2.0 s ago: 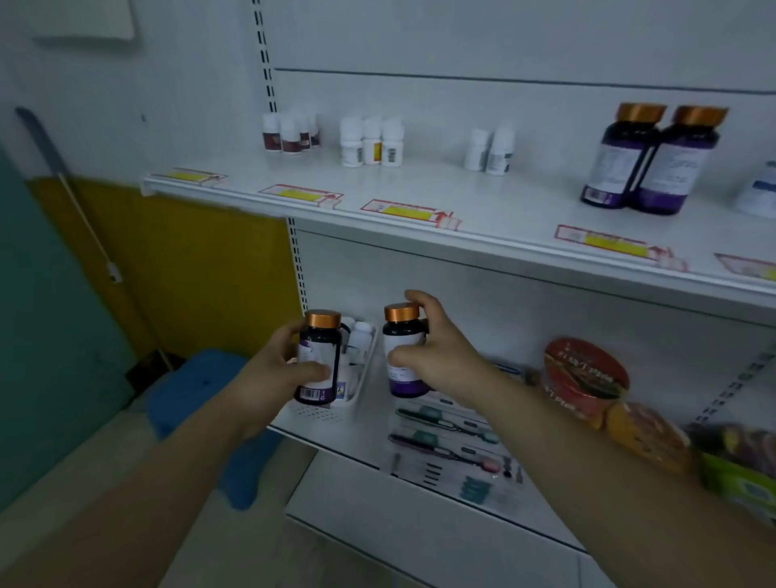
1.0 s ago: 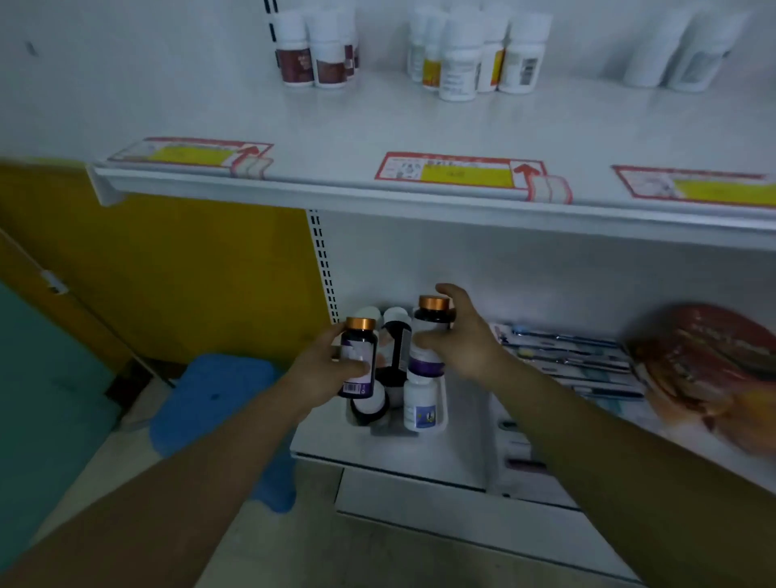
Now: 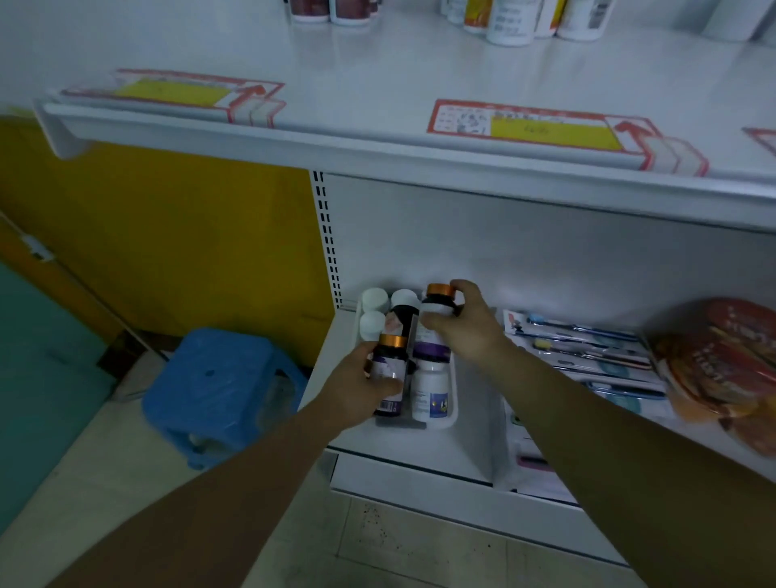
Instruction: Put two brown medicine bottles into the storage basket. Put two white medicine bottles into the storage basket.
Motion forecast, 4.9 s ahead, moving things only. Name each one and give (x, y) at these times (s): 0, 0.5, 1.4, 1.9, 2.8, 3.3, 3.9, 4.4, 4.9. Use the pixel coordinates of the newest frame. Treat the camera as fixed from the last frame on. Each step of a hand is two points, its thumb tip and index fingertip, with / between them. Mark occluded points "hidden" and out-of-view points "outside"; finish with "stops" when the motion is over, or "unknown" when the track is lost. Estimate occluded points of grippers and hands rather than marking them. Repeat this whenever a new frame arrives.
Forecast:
brown medicine bottle with orange cap: (389, 375) (398, 388) (401, 386) (401, 386) (397, 388) (397, 388) (397, 388) hidden hidden
small white bottle with green label: (737, 17) (737, 17) (737, 17) (737, 17) (737, 17) (737, 17) (737, 17) outside outside
left hand: (400, 380)/(394, 347) (409, 392)/(397, 342) (408, 398)/(395, 341) (412, 402)/(396, 341) (487, 452)/(488, 375) unknown
right hand: (421, 316)/(444, 282) (420, 310)/(442, 274) (421, 319)/(438, 284) (420, 321)/(443, 283) (553, 377)/(592, 314) unknown

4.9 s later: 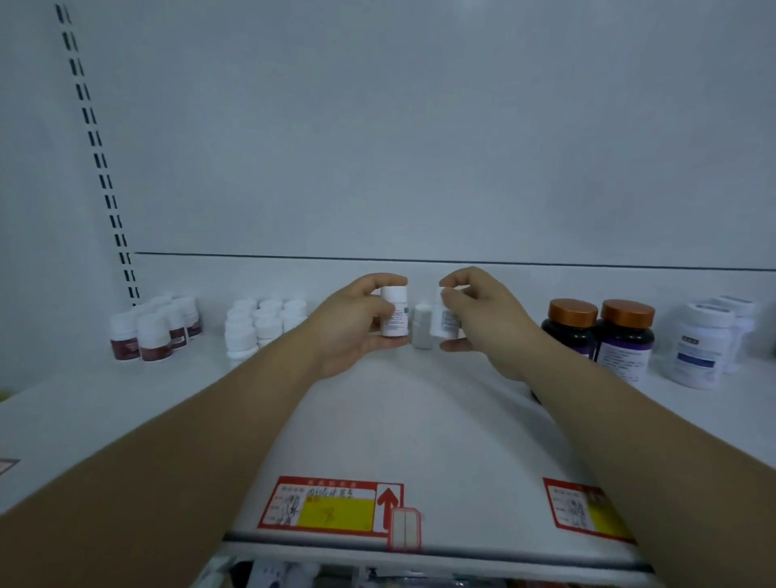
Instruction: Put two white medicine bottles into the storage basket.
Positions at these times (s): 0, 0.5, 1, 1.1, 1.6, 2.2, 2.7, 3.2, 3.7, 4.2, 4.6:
small white bottle with green label: (394, 310) (389, 298) (390, 306) (391, 308) (389, 302) (392, 306) (391, 299) (390, 305) (398, 354) stops
small white bottle with green label: (446, 313) (445, 308) (446, 307) (444, 308) (447, 306) (435, 311) (440, 298) (438, 317) (441, 358) stops
left hand: (392, 312)/(412, 283) (385, 287)/(401, 267) (385, 288)/(405, 278) (385, 289)/(407, 280) (395, 293)/(404, 273) (394, 288)/(404, 278) (395, 309)/(399, 272) (390, 280)/(406, 287) (408, 365)/(414, 333) (400, 387)/(376, 351) (401, 394)/(380, 351)
right hand: (444, 288)/(437, 289) (427, 288)/(429, 281) (429, 284)/(434, 281) (433, 279)/(432, 284) (440, 278)/(431, 277) (439, 291)/(431, 284) (430, 303)/(429, 278) (434, 285)/(423, 297) (431, 371)/(421, 316) (414, 290)/(426, 265) (419, 309)/(429, 302)

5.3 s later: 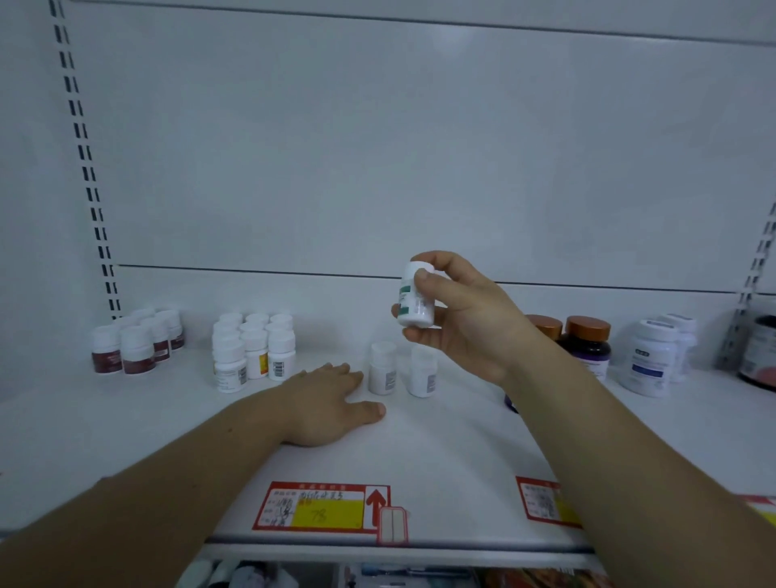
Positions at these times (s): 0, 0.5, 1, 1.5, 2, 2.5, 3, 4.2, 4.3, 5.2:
small white bottle with green label: (383, 367) (383, 367) (383, 367) (383, 367) (383, 367) (375, 351) (375, 340) (350, 332) (350, 332) hidden
small white bottle with green label: (422, 371) (422, 371) (422, 371) (422, 371) (422, 371) (394, 350) (397, 326) (368, 331) (368, 331) hidden
small white bottle with green label: (417, 295) (408, 307) (413, 310) (399, 312) (429, 379) (403, 362) (398, 347) (281, 341) stops
small white bottle with yellow label: (230, 366) (230, 366) (230, 366) (230, 366) (230, 366) (230, 366) (230, 366) (228, 362) (223, 364) (192, 335)
small white bottle with yellow label: (281, 355) (281, 355) (281, 355) (281, 355) (281, 355) (281, 355) (281, 355) (285, 357) (287, 357) (262, 329)
left hand: (386, 404)/(365, 364) (386, 404)/(365, 364) (385, 405)/(364, 365) (386, 403)/(364, 364) (386, 398)/(369, 332) (369, 365)/(373, 329) (375, 359)/(359, 334) (232, 366)/(240, 333) (231, 363)/(235, 338) (190, 317)/(203, 301)
right hand: (410, 274)/(409, 266) (411, 286)/(392, 274) (399, 290)/(394, 276) (406, 288)/(392, 284) (424, 362)/(412, 320) (406, 356)/(399, 334) (388, 349)/(402, 325) (271, 354)/(279, 332) (278, 346)/(277, 333) (251, 309)/(241, 294)

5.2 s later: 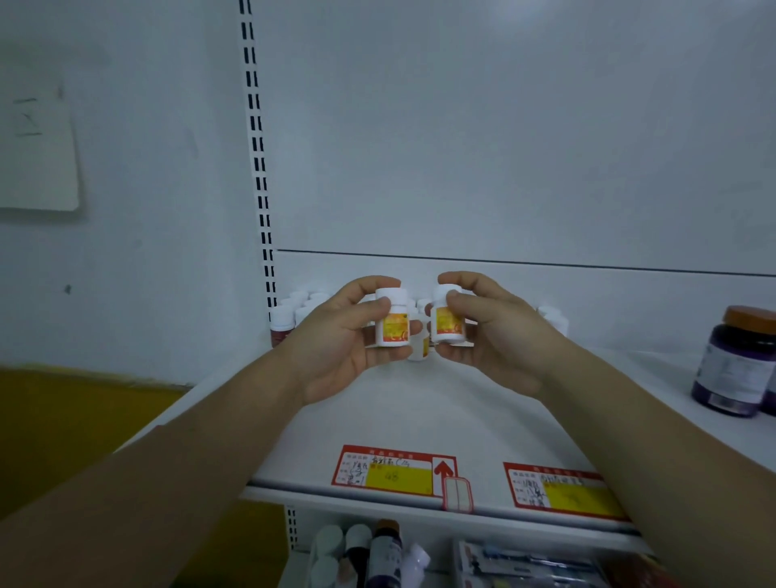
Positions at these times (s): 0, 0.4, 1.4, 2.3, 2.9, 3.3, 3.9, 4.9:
small white bottle with yellow label: (392, 318) (395, 313) (381, 314) (391, 340) (382, 377) stops
small white bottle with yellow label: (449, 314) (445, 314) (454, 314) (446, 334) (447, 379) stops
small white bottle with yellow label: hidden hidden hidden hidden (390, 332) (387, 330) (393, 291) (384, 286)
small white bottle with yellow label: (418, 341) (418, 341) (418, 341) (418, 341) (418, 341) (414, 338) (440, 284) (452, 287)
left hand: (390, 300)/(404, 285) (380, 281)/(406, 276) (390, 305)/(396, 286) (395, 321)/(406, 297) (386, 314)/(389, 277) (398, 333)/(395, 319) (383, 280)/(391, 266) (382, 274)/(392, 254)
right hand: (443, 294)/(432, 279) (448, 280)/(426, 284) (439, 294)/(431, 286) (435, 315)/(436, 296) (422, 303)/(424, 274) (409, 324)/(415, 314) (452, 266)/(443, 263) (444, 269)/(443, 260)

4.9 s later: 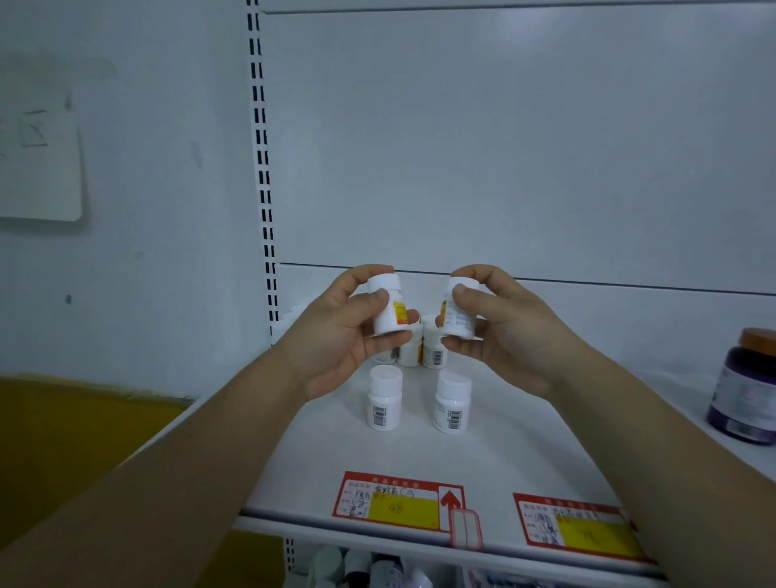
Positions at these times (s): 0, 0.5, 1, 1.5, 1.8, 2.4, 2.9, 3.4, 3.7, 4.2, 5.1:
small white bottle with yellow label: (388, 303) (391, 308) (395, 306) (356, 385) (351, 416) stops
small white bottle with yellow label: (460, 308) (452, 311) (451, 316) (443, 331) (442, 336) (453, 320) (461, 321) (456, 320) (462, 330) (479, 377) (479, 377)
small white bottle with yellow label: hidden hidden hidden (383, 347) (383, 347) (385, 341) (386, 310) (375, 282) (378, 286) (387, 303) (372, 355)
left hand: (387, 291)/(397, 271) (371, 283)/(401, 275) (389, 302)/(403, 273) (355, 390)/(381, 356) (362, 421)/(375, 382) (391, 334)/(396, 304) (376, 298)/(387, 287) (375, 270)/(386, 257) (367, 279)/(387, 251) (379, 280)/(394, 269) (372, 348)/(398, 331)
right hand: (450, 287)/(449, 278) (461, 289)/(438, 278) (449, 298)/(439, 286) (441, 315)/(433, 299) (440, 320)/(431, 304) (452, 303)/(439, 293) (454, 300)/(452, 296) (458, 304)/(448, 294) (465, 315)/(457, 308) (488, 359)/(462, 338) (448, 320)/(443, 307)

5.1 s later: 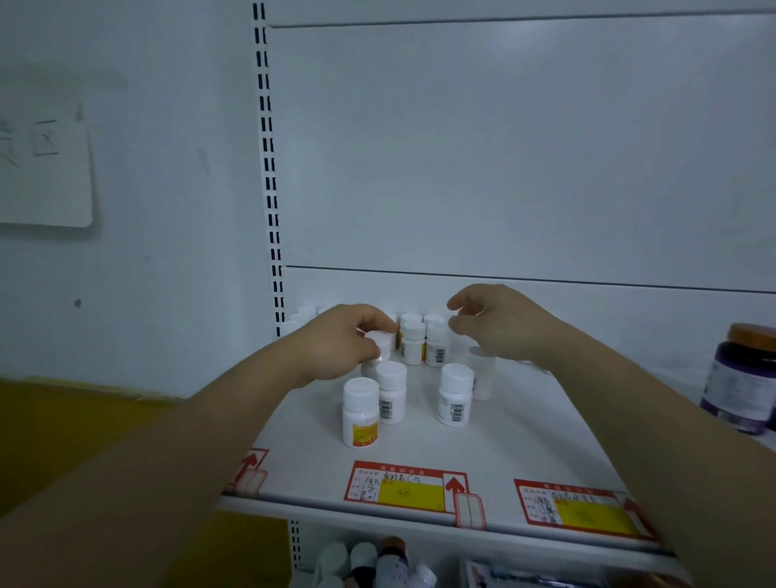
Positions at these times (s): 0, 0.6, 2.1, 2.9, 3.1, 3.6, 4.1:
small white bottle with yellow label: (386, 332) (386, 329) (407, 293) (388, 299) (387, 301) (379, 299) (375, 311)
small white bottle with yellow label: (436, 344) (440, 334) (458, 286) (409, 417) stops
small white bottle with yellow label: hidden hidden (431, 333) (431, 333) (431, 333) (431, 336) (442, 306)
left hand: (377, 347)/(402, 330) (389, 314)/(396, 295) (389, 274)/(410, 262) (380, 280)/(397, 271) (390, 287)/(395, 271) (378, 288)/(390, 264) (372, 298)/(385, 277)
right hand: (449, 318)/(445, 306) (440, 313)/(440, 309) (465, 264)/(449, 259) (389, 405)/(389, 368) (424, 310)/(424, 297) (438, 339)/(427, 317) (443, 289)/(439, 284)

